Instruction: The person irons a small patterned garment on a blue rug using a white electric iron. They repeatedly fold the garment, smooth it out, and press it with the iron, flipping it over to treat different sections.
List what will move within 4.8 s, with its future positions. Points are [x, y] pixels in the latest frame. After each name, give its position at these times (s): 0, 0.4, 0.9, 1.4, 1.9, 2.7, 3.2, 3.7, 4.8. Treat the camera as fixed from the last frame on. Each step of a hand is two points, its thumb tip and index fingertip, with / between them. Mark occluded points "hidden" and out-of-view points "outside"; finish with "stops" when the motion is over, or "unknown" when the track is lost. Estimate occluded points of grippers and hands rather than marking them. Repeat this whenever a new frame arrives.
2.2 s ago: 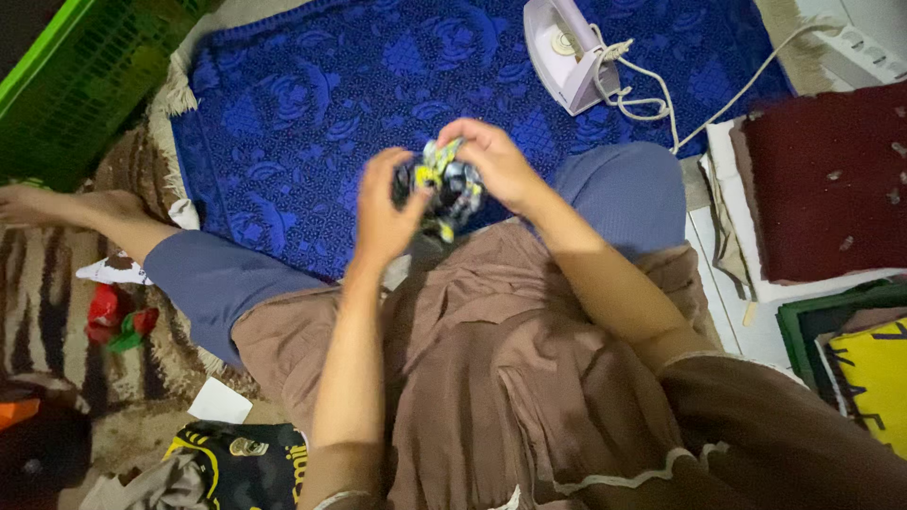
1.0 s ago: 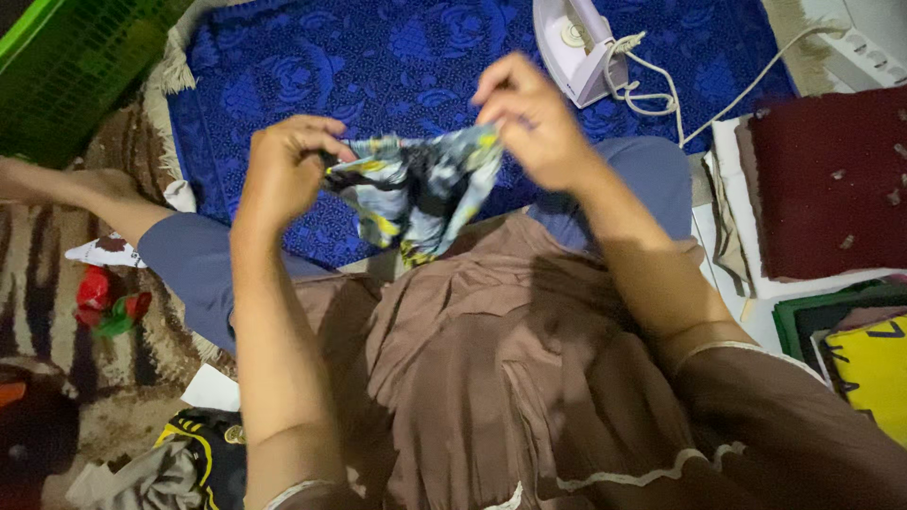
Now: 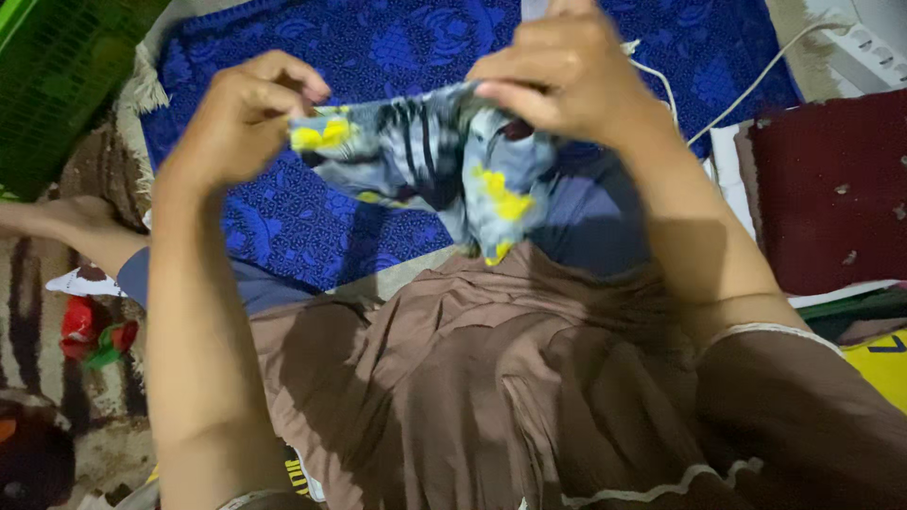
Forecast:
blue-grey and yellow palm-print shorts: [432, 156] [391, 139] [413, 128] [420, 40] [374, 113] [379, 118] [376, 113] [379, 116] [370, 119]
white electric iron: [536, 11] [536, 11] [536, 11] [536, 11] [536, 11] [536, 11] [536, 11] [536, 11] [423, 101]
left hand: [298, 117]/[312, 122] [291, 127]/[293, 111] [261, 35]/[300, 8] [279, 23]/[295, 11] [327, 189]/[329, 192] [338, 202]/[331, 207] [381, 178]/[363, 149] [483, 191]/[484, 157] [352, 188]/[324, 179]
right hand: [487, 97]/[493, 85] [494, 114]/[524, 91] [494, 79]/[488, 51] [458, 118]/[434, 89] [484, 165]/[499, 141] [511, 166]/[518, 150] [467, 97]/[476, 87] [456, 69]/[462, 72] [453, 130]/[481, 110]

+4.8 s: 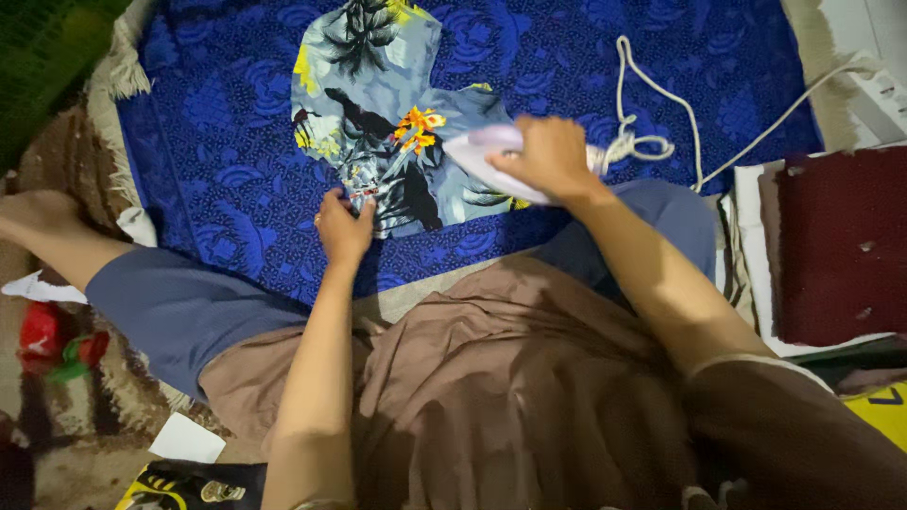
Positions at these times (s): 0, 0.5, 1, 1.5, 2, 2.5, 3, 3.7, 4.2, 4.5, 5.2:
white electric iron: [510, 160] [490, 137] [478, 140] [444, 171] [428, 201] [419, 205] [518, 161] [518, 136] [492, 143] [457, 171] [413, 205]
left hand: [371, 204]/[340, 192] [367, 202]/[349, 200] [362, 196]/[346, 200] [349, 187]/[340, 191] [351, 192]/[340, 197] [350, 196]/[343, 202] [347, 198]/[341, 203] [347, 201]/[340, 200] [346, 201]/[336, 201] [348, 202]/[339, 206] [347, 206]/[340, 212]
right hand: [493, 158]/[524, 138] [476, 117]/[510, 102] [457, 119]/[487, 104] [429, 165]/[434, 144] [412, 197]/[434, 176] [407, 209]/[426, 186] [507, 162]/[532, 135] [494, 112]/[529, 102] [470, 131]/[500, 118] [439, 166]/[458, 146] [392, 208]/[414, 187]

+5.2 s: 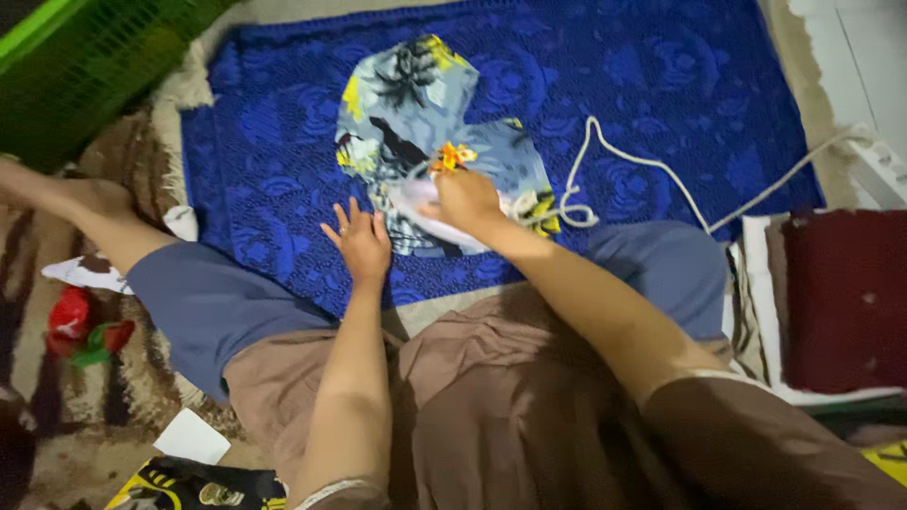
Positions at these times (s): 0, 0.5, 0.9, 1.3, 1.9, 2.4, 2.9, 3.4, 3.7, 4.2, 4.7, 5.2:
blue-grey and yellow palm-print shorts: [425, 146] [419, 151] [424, 161] [429, 161] [437, 162] [436, 153] [451, 241] [439, 228] [429, 235] stops
white electric iron: [445, 213] [471, 195] [510, 176] [530, 202] [608, 152] [618, 160] [618, 160] [618, 160] [607, 152] [557, 152] [491, 158] [480, 170]
left hand: [379, 214]/[372, 220] [379, 221]/[371, 225] [379, 222]/[372, 227] [383, 223]/[376, 229] [392, 246]/[379, 209] [375, 218]/[374, 191] [338, 224]/[338, 225] [375, 167]/[372, 172] [363, 174]/[360, 184] [367, 186]/[363, 187] [364, 186]/[365, 191] [369, 187]/[367, 193]
right hand: [424, 215]/[445, 199] [448, 196]/[473, 180] [489, 171]/[514, 161] [515, 192]/[544, 177] [592, 126]/[626, 120] [482, 216]/[481, 207] [609, 133]/[597, 131] [557, 133]/[565, 126] [598, 118]/[625, 96] [550, 149]/[574, 138] [472, 156]/[496, 142] [465, 164]/[481, 154]

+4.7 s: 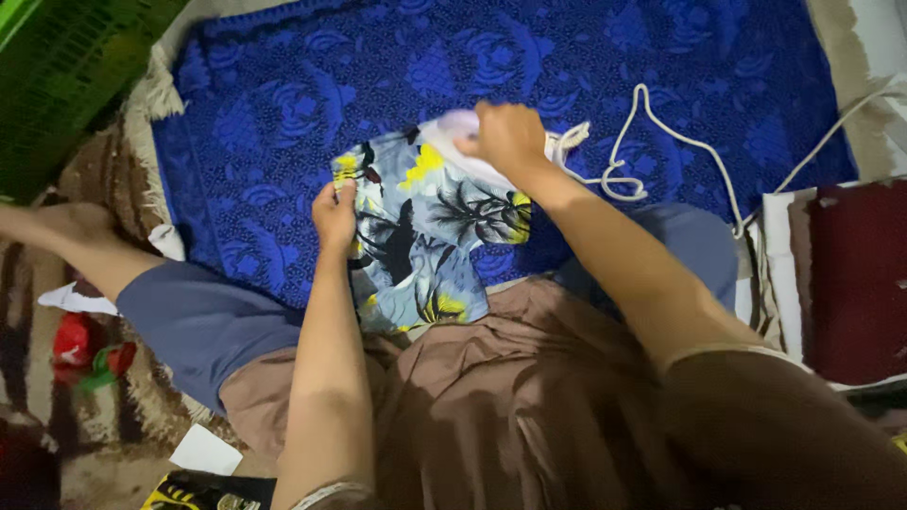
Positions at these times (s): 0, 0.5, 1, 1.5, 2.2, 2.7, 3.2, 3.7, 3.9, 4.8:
white electric iron: [478, 147] [466, 162] [449, 193] [431, 199] [459, 139] [467, 172] [437, 189] [414, 192] [420, 203] [468, 163]
right hand: [458, 146]/[484, 128] [450, 156]/[467, 143] [435, 189]/[457, 169] [415, 198]/[436, 181] [441, 142]/[467, 126] [449, 171]/[475, 155] [418, 190]/[442, 174] [397, 192]/[419, 177] [404, 206]/[427, 188] [448, 159]/[474, 145]

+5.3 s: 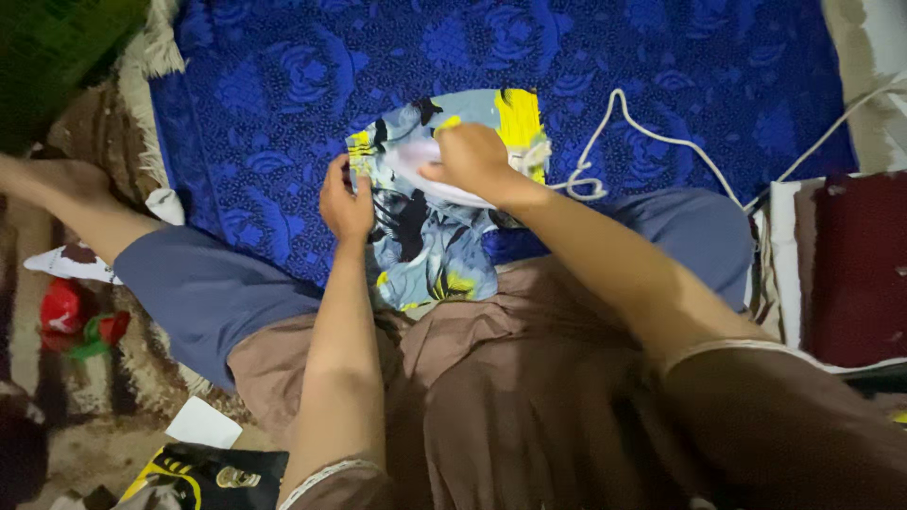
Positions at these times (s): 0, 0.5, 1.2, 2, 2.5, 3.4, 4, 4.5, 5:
blue-grey and yellow palm-print shorts: [435, 205] [440, 200] [437, 192] [441, 194] [433, 193] [437, 198] [456, 178] [461, 173] [461, 208]
white electric iron: [444, 170] [518, 110] [451, 111] [522, 154] [495, 165] [599, 108] [625, 115] stops
left hand: [365, 175]/[350, 158] [373, 150]/[361, 150] [355, 134]/[350, 138] [349, 137]/[346, 144] [364, 167]/[369, 177] [373, 205]/[346, 171] [440, 159]/[430, 136] [490, 180]/[406, 108] [338, 157]/[341, 165]
right hand: [428, 175]/[453, 158] [497, 106]/[522, 87] [436, 115]/[454, 91] [510, 156]/[533, 133] [485, 159]/[509, 145] [591, 77]/[628, 69] [460, 255]/[461, 231] [479, 256]/[515, 201] [578, 186]/[565, 168]

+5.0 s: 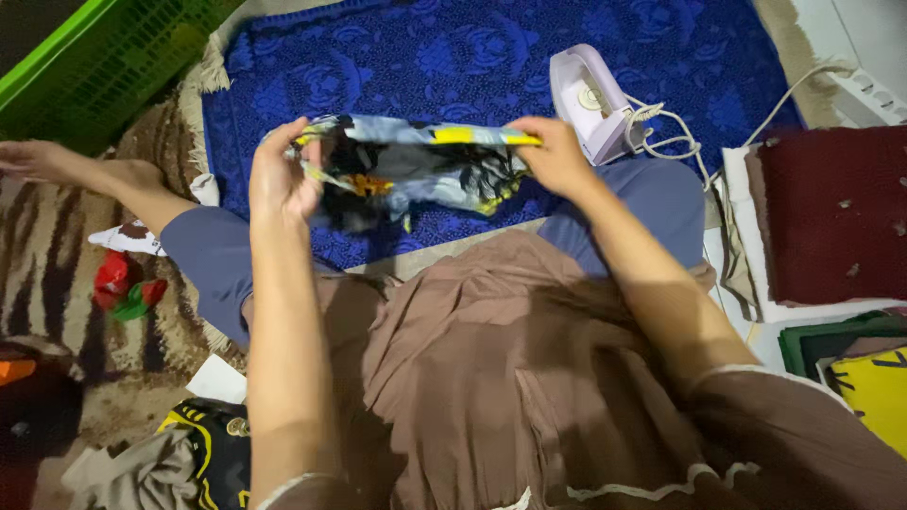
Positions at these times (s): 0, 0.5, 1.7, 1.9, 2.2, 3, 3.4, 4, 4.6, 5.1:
blue-grey and yellow palm-print shorts: [411, 167] outside [388, 129] [390, 130] [390, 132] [395, 129] [390, 123] [393, 133] stops
white electric iron: [592, 103] [592, 103] [592, 103] [592, 103] [558, 106] [498, 133] [474, 141] [461, 170] [448, 188] [430, 189]
left hand: [299, 119]/[303, 126] [276, 12]/outside [372, 221]/[367, 198] [371, 226]/[365, 203] [365, 201]/[335, 186] [362, 199]/[358, 180] [366, 199]/[364, 175] [363, 193]/[348, 180] [363, 194]/[361, 189] [364, 194]/[360, 172]

